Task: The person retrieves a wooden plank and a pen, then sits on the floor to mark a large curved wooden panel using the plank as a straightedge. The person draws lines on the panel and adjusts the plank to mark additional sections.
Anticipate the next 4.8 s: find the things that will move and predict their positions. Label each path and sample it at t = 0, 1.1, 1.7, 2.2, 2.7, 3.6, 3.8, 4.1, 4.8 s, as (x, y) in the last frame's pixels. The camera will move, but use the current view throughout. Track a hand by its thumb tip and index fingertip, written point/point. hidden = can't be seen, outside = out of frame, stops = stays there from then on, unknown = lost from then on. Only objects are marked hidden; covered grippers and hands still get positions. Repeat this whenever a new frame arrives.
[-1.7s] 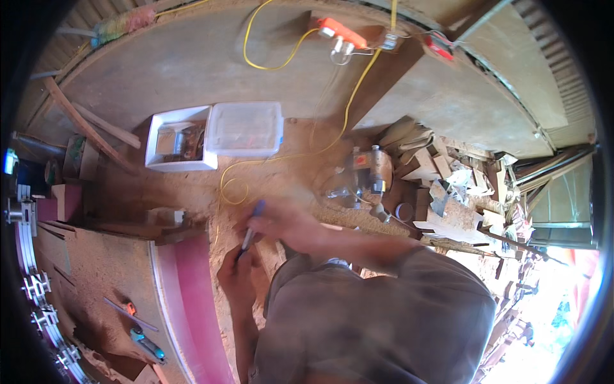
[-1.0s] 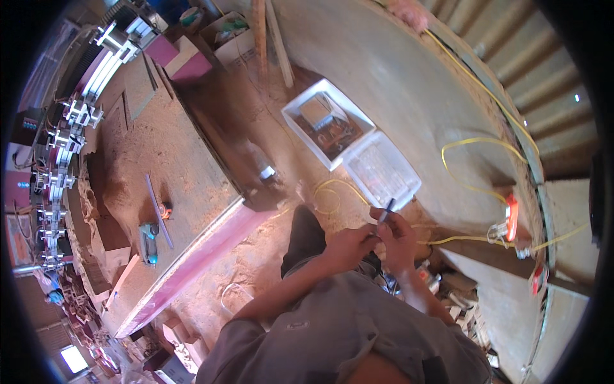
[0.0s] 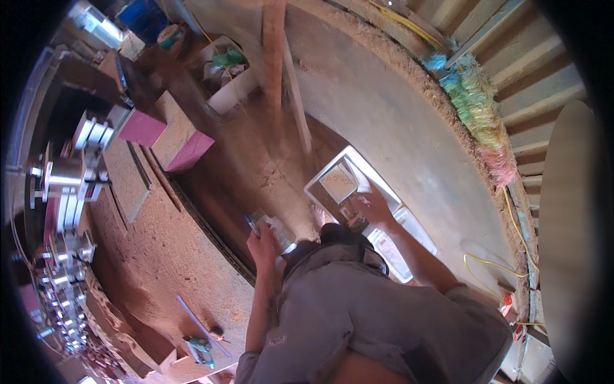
blue and white pen: (252, 226) (233, 235) (235, 227) (234, 232) (231, 208) (255, 161) (263, 150) (246, 172) (244, 171)
square wooden stick: hidden hidden hidden hidden (323, 121) (355, 130) (361, 130) (327, 113) hidden
left hand: (266, 223)/(271, 226) (240, 233)/(241, 245) (243, 225)/(241, 238) (240, 231)/(241, 239) (238, 205)/(241, 215) (264, 160)/(266, 169) (271, 148)/(271, 162) (257, 172)/(256, 183) (250, 170)/(257, 181)
right hand: (353, 203)/(355, 198) (303, 110)/(306, 109) (310, 111)/(313, 107) (307, 112)/(310, 106) (320, 121)/(322, 116) (374, 139)/(380, 134) (371, 139)/(377, 136) (323, 108)/(331, 107) (333, 180)/(340, 182)

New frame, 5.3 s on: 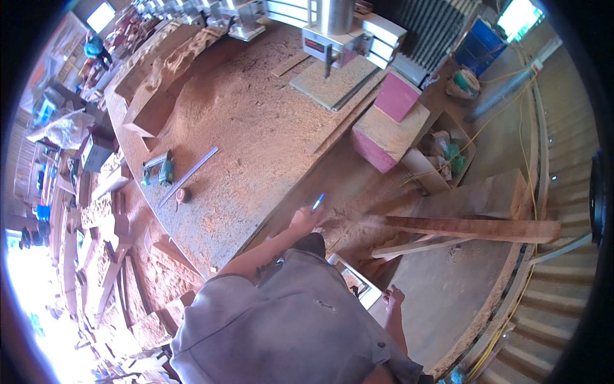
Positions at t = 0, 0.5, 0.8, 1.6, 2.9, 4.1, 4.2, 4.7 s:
blue and white pen: (318, 203) (263, 185) (259, 182) (268, 183) (145, 306) (131, 267) (120, 255) (91, 196)
left hand: (321, 210)/(314, 216) (264, 190)/(262, 194) (252, 181)/(250, 183) (258, 190)/(256, 187) (139, 304)/(138, 292) (131, 263)/(137, 265) (121, 251)/(125, 252) (94, 192)/(98, 196)
right hand: (392, 283)/(391, 287) (343, 246)/(348, 241) (297, 175)/(304, 169) (341, 135)/(358, 137) (145, 281)/(161, 280) (110, 199)/(115, 195) (106, 191)/(111, 187) (108, 156)/(113, 153)

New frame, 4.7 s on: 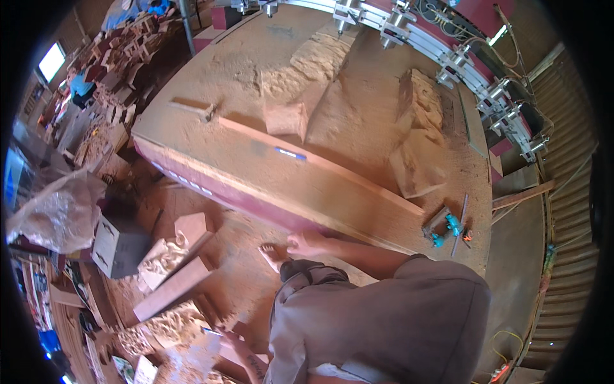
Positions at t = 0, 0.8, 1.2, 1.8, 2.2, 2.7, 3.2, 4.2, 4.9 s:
blue and white pen: (212, 332) (163, 239) (207, 328) (213, 295) (220, 328) (256, 344) (271, 371) outside outside
left hand: (219, 323)/(226, 324) (170, 238)/(177, 244) (209, 318)/(218, 320) (211, 291)/(220, 296) (219, 322)/(228, 317) (249, 343)/(252, 335) (262, 371)/(261, 362) outside outside
right hand: (291, 249)/(293, 241) (275, 228)/(282, 224) (241, 193)/(245, 189) (187, 209)/(189, 204) (192, 203)/(197, 201) (153, 266)/(156, 263) (154, 317)/(155, 313) (126, 366)/(127, 362) (131, 377)/(135, 377)

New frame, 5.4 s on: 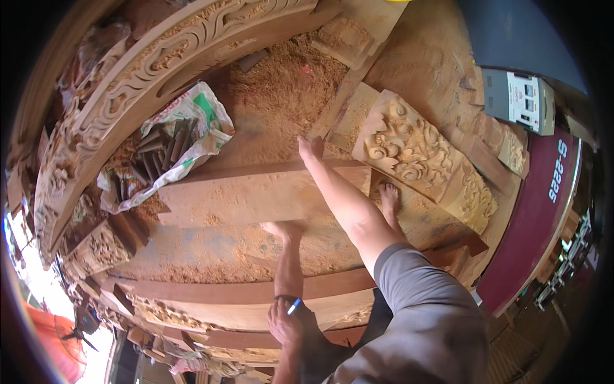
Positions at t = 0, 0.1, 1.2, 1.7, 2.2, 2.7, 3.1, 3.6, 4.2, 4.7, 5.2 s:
blue and white pen: (294, 306) (293, 311) (283, 312) (274, 294) (344, 180) (415, 223) outside outside (400, 362) (435, 331) (418, 349)
long flat wooden plank: (353, 79) (341, 79) (349, 80) (381, 116) (444, 193) (475, 205) (515, 283) (416, 282) (168, 314) outside (300, 352)
left hand: (288, 308)/(282, 301) (286, 312)/(280, 305) (278, 309)/(271, 302) (274, 293)/(272, 293) (368, 203)/(349, 211) (414, 252)/(396, 255) outside outside (402, 363)/(404, 357) (430, 337)/(429, 325) (378, 372)/(377, 365)
right hand: (295, 140)/(309, 142) (289, 139)/(307, 140) (279, 128)/(282, 135) (294, 251)/(293, 260) outside (420, 344)/(413, 343) (541, 199)/(514, 195) unknown

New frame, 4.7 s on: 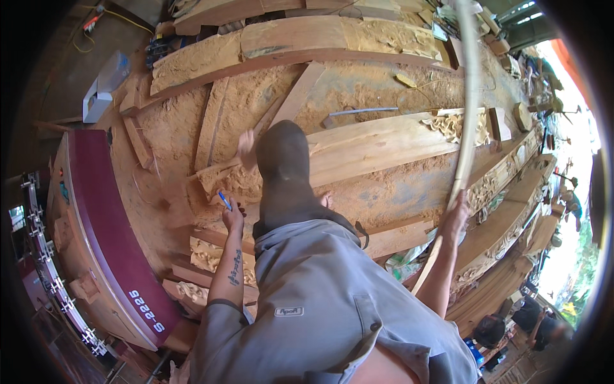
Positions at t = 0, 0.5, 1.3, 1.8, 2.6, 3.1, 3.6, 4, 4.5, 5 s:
blue and white pen: (225, 201) (224, 162) (227, 97) (241, 55) (255, 53) (258, 58) stops
long flat wooden plank: (465, 163) (353, 87) (334, 38) (323, 48) (321, 60) (329, 61) (334, 63) (331, 62) stops
left hand: (230, 196)/(240, 207) (279, 132)/(277, 133) (229, 97)/(219, 106) (244, 55)/(244, 55) (259, 53)/(253, 57) stops
right hand: (464, 190)/(450, 204) (382, 114)/(390, 135) (313, 25)/(324, 39) (275, 38)/(284, 45) (293, 39)/(295, 36) (361, 66)/(363, 67) (359, 68)/(360, 68) stops

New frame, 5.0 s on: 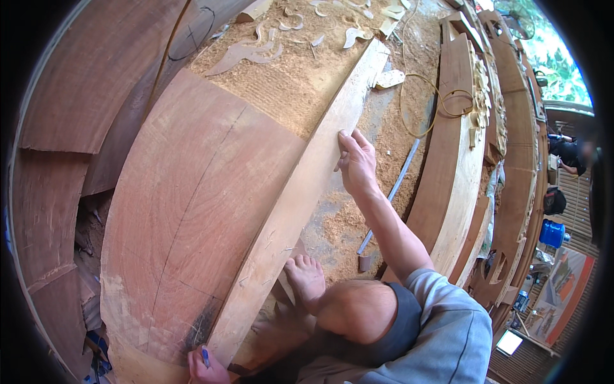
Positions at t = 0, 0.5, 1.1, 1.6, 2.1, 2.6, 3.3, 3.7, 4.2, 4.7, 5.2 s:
blue and white pen: (205, 358) (209, 352) (208, 335) (203, 339) (201, 332) (207, 336) (239, 345) (241, 347) (243, 348) (245, 348) (239, 350)
long flat wooden plank: (296, 202) (281, 232) (262, 261) (266, 243) (278, 218) (269, 223) (261, 258) (263, 262) (267, 267) (267, 267) (299, 200)
left hand: (201, 348)/(202, 354) (204, 344)/(203, 344) (207, 333)/(203, 331) (200, 335)/(198, 332) (201, 328)/(197, 328) (200, 327)/(189, 322) (228, 332)/(207, 323) (233, 332)/(211, 324) (222, 334)/(213, 325) (221, 335)/(215, 326) (226, 340)/(205, 331)
right hand: (343, 135)/(338, 131) (348, 123)/(344, 129) (358, 109)/(352, 106) (349, 119)/(344, 120) (344, 119)/(342, 119) (343, 121)/(343, 118) (359, 108)/(350, 105) unknown

